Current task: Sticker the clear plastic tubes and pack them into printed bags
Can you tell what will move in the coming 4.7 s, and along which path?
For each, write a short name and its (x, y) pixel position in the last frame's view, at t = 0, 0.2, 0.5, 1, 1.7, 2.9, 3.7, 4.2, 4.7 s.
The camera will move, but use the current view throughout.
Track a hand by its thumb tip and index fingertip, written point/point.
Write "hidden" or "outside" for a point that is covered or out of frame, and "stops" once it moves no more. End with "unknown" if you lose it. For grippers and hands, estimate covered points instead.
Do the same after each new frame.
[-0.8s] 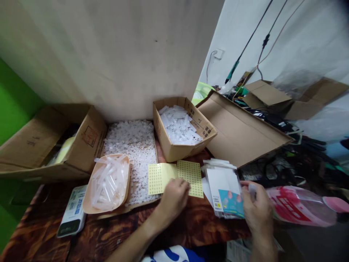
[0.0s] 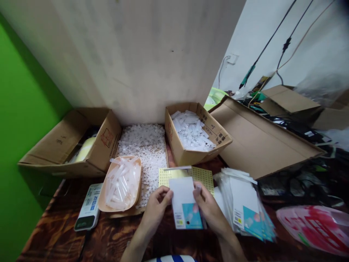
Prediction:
white and teal printed bag: (185, 202) (170, 215) (162, 223) (133, 221) (117, 211) (163, 192) (168, 211) (162, 216) (168, 207)
clear plastic tube: (205, 188) (189, 184) (168, 187) (147, 201) (112, 224) hidden hidden hidden hidden
white adhesive backing strip: (179, 168) (177, 173) (173, 181) (138, 178) (121, 174) (155, 166) (151, 186) (100, 170) (42, 153)
left hand: (174, 192)/(174, 198) (164, 197)/(161, 203) (160, 201)/(158, 207) (129, 202)/(129, 207) (115, 203)/(114, 198) (159, 194)/(164, 185) (155, 181)/(155, 187) (150, 181)/(154, 187) (78, 142)/(81, 137)
right hand: (192, 188)/(188, 189) (193, 176)/(186, 177) (177, 173)/(179, 169) (141, 177)/(142, 184) (138, 163)/(140, 159) (160, 175)/(156, 181) (161, 191)/(154, 197) (158, 194)/(150, 198) (169, 184)/(162, 182)

